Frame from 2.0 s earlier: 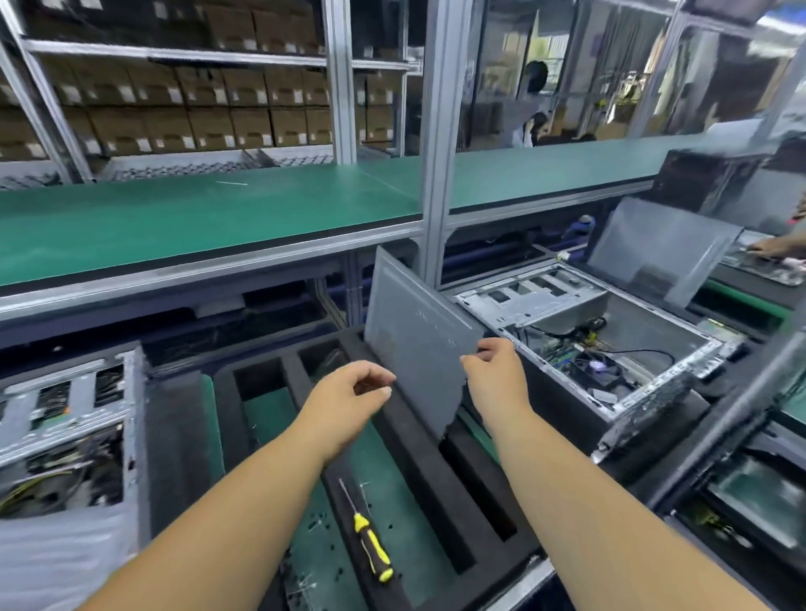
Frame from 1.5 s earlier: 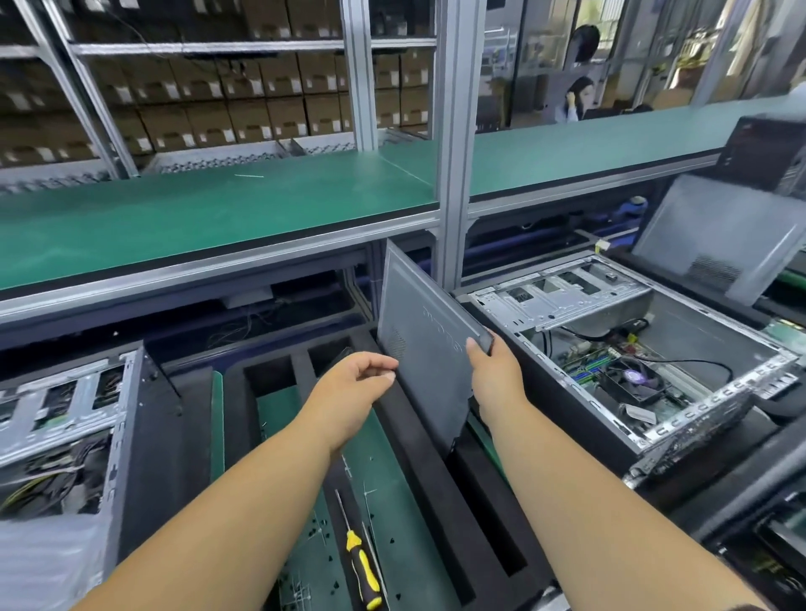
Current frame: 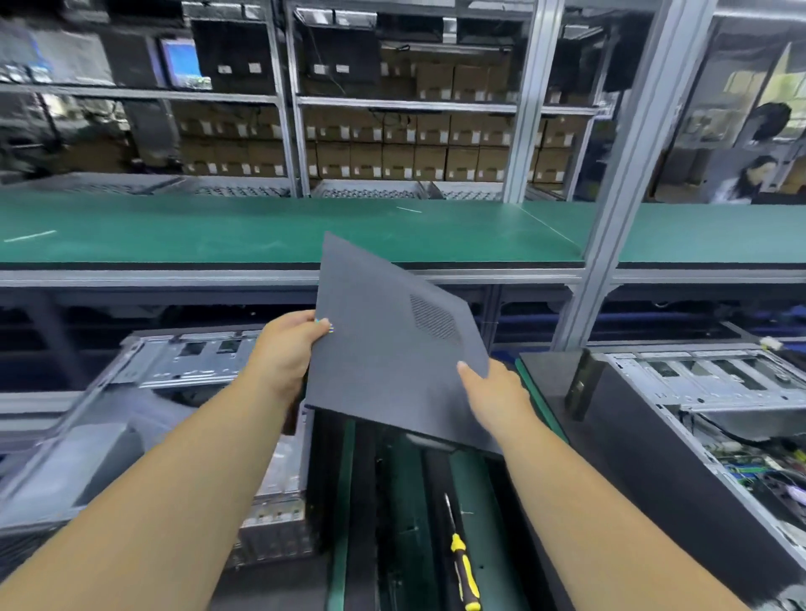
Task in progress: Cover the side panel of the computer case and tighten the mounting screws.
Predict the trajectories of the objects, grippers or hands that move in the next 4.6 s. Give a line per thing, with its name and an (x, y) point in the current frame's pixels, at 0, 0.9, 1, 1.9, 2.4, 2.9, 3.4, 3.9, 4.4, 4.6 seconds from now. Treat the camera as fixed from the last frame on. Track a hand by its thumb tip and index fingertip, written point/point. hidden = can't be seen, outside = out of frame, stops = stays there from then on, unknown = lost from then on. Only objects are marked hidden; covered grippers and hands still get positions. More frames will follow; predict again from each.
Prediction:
dark gray side panel: (393, 353) (185, 394) (182, 398) (205, 417) (213, 415) (223, 414) (219, 410) (198, 411) (201, 405) (203, 404)
left hand: (326, 326)/(344, 325) (32, 407)/(63, 403) (32, 416)/(60, 415) (93, 428)/(86, 397) (107, 430)/(91, 395) (103, 420)/(86, 420) (88, 426)/(76, 428) (44, 523)/(32, 476) stops
right hand: (460, 360)/(480, 363) (269, 389)/(321, 391) (262, 395)/(315, 397) (257, 408)/(308, 380) (255, 407)/(308, 391) (282, 386)/(330, 365) (260, 405)/(323, 405) (232, 516)/(255, 455) (231, 510)/(280, 452) (230, 510)/(278, 455)

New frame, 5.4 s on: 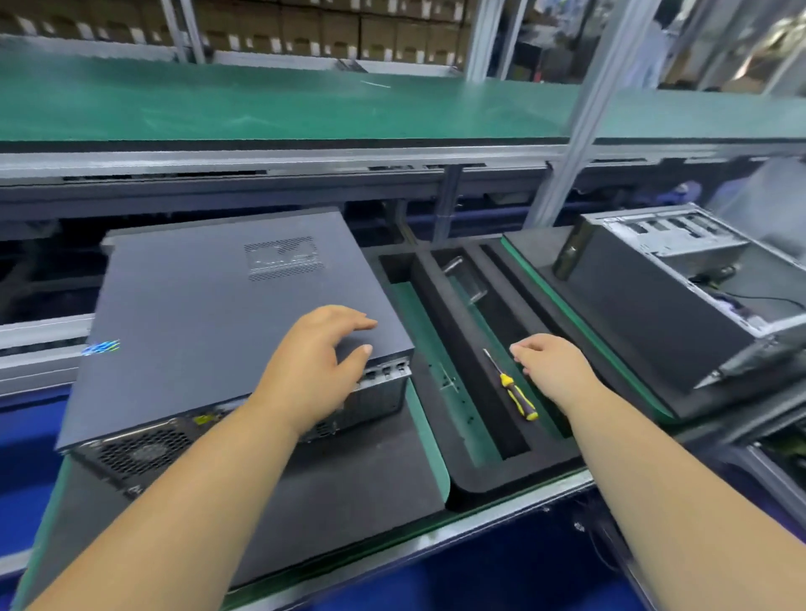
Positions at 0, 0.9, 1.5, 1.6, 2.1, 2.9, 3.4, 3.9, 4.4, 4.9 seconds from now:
yellow and black screwdriver: (510, 384) (498, 370) (485, 421) (484, 422) (487, 421) (540, 332) (545, 325) (491, 356) (415, 390) (411, 424)
small metal screw: hidden hidden hidden hidden hidden (490, 369) (483, 363) (418, 392) (319, 380) (345, 364)
left hand: (363, 348)/(376, 324) (433, 386)/(436, 363) (431, 392)/(433, 385) (431, 391)/(433, 386) (430, 389)/(433, 386) (475, 368)/(489, 364) (469, 367)/(471, 361) (409, 396)/(411, 386) (343, 382)/(341, 366) (356, 386)/(351, 359)
right hand: (513, 347)/(512, 357) (500, 376)/(505, 368) (479, 412)/(486, 411) (478, 414)/(485, 413) (481, 410)/(488, 410) (541, 315)/(550, 323) (547, 304)/(556, 316) (499, 329)/(509, 342) (433, 387)/(439, 386) (429, 432)/(418, 427)

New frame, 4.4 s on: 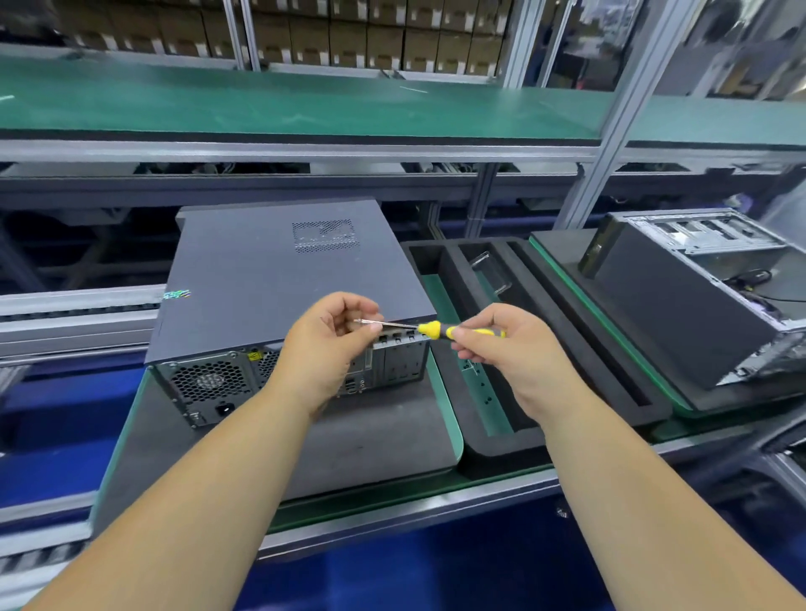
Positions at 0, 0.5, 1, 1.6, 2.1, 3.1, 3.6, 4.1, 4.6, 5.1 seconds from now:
yellow and black screwdriver: (438, 330) (434, 367) (445, 382) (444, 377) (443, 372) stops
small metal screw: (358, 320) (381, 313) (420, 326) stops
left hand: (377, 327)/(377, 311) (388, 333)/(385, 311) (407, 332)/(409, 295) (414, 321)/(412, 305) stops
right hand: (454, 331)/(459, 334) (448, 378)/(439, 374) (454, 389)/(447, 392) (453, 381)/(444, 387) (454, 376)/(442, 384) (455, 362)/(436, 388) (456, 362)/(429, 390) (454, 361)/(429, 389) (445, 358)/(433, 386) (433, 365)/(436, 385)

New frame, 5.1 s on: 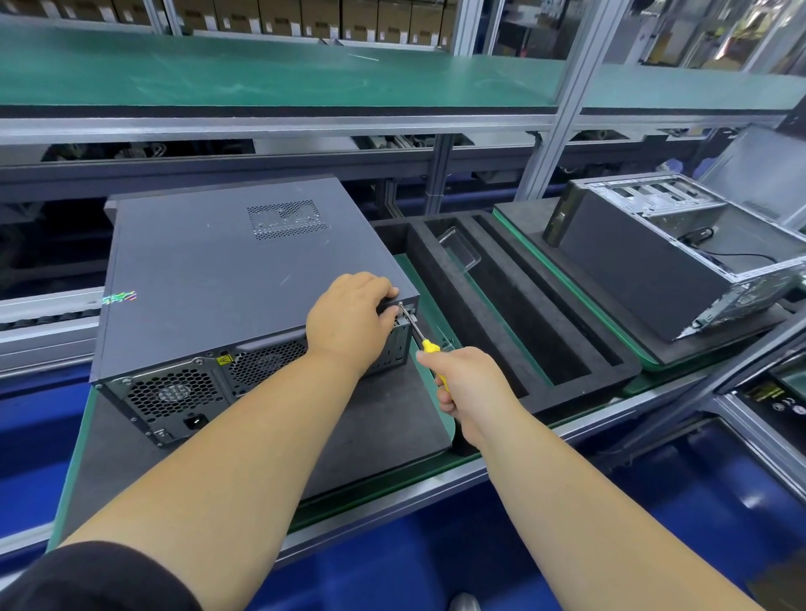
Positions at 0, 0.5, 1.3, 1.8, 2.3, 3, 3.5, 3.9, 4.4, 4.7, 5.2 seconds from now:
yellow and black screwdriver: (432, 350) (431, 350) (430, 349) (470, 345) (527, 337) (501, 370) (489, 377) (497, 364) (555, 290) (565, 273) (488, 294)
small metal screw: hidden hidden hidden hidden hidden hidden hidden hidden (507, 322) (513, 302) (427, 324)
left hand: (393, 304)/(390, 291) (392, 304)/(391, 293) (394, 303)/(392, 295) (399, 309)/(394, 294) (468, 338)/(479, 323) (460, 354)/(469, 343) (455, 351)/(464, 340) (455, 350)/(465, 340) (479, 324)/(493, 324) (493, 311)/(499, 311) (410, 330)/(419, 328)
right hand: (422, 348)/(427, 369) (432, 340)/(425, 371) (430, 343)/(420, 369) (473, 347)/(464, 354) (536, 328)/(530, 332) (497, 358)/(506, 364) (483, 366)/(493, 371) (494, 352)/(502, 359) (561, 270)/(561, 280) (573, 252)/(572, 263) (501, 269)/(500, 279)

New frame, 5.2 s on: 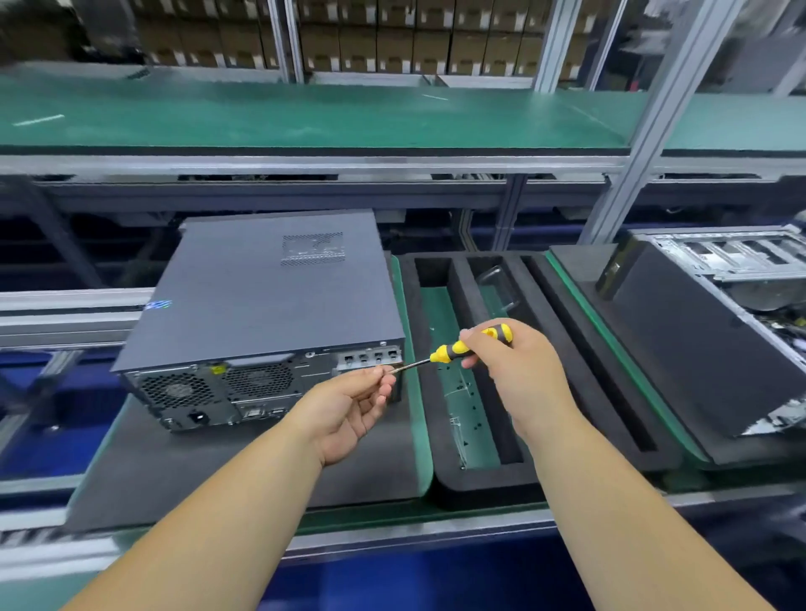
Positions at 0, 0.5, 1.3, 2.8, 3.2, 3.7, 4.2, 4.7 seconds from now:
yellow and black screwdriver: (448, 352) (260, 387) (192, 440) (202, 431) (205, 427) (198, 426) (193, 428) (188, 428)
small metal screw: (390, 370) (229, 393) (205, 369) stops
left hand: (383, 372)/(393, 372) (237, 385)/(242, 392) (211, 368)/(219, 370) (212, 371)/(219, 374) (211, 370)/(223, 374) (211, 366)/(218, 369) (208, 373)/(220, 374) (215, 367)/(218, 372)
right hand: (467, 328)/(463, 338) (270, 380)/(276, 381) (183, 451)/(185, 444) (213, 427)/(173, 449) (214, 417)/(179, 444) (201, 411)/(173, 435) (198, 411)/(169, 435) (185, 409)/(165, 434)

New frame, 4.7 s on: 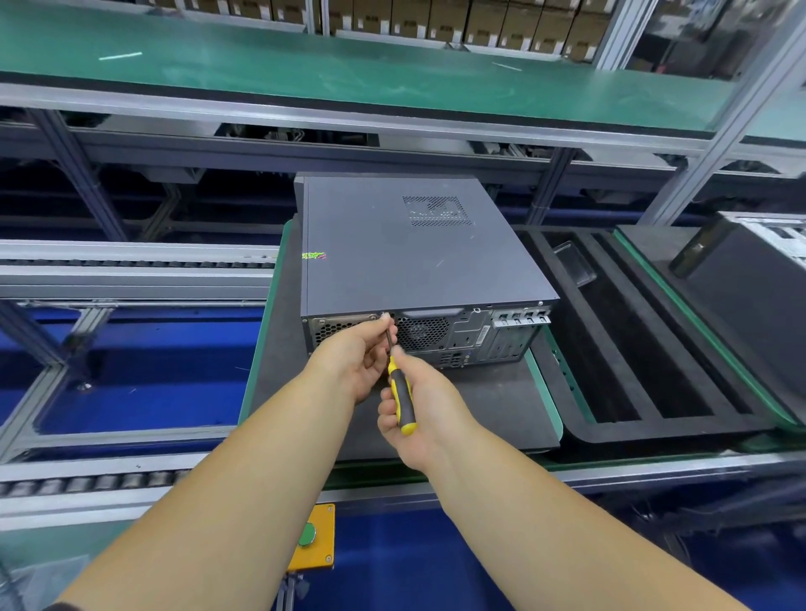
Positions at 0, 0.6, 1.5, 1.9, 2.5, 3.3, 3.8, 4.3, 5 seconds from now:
yellow and black screwdriver: (395, 372) (399, 373) (396, 370) (397, 376) (402, 365) (452, 377) (482, 401) (559, 409) (620, 376)
left hand: (390, 318)/(392, 323) (384, 319)/(392, 321) (386, 317)/(389, 324) (387, 313)/(386, 320) (391, 313)/(392, 319) (425, 390)/(429, 394) (455, 413)/(460, 413) (540, 417)/(554, 418) (562, 374)/(565, 375)
right hand: (390, 354)/(374, 376) (389, 354)/(378, 369) (393, 349)/(375, 368) (387, 350)/(385, 369) (397, 340)/(389, 361) (419, 386)/(427, 383) (459, 412)/(459, 407) (538, 426)/(543, 414) (621, 381)/(614, 362)

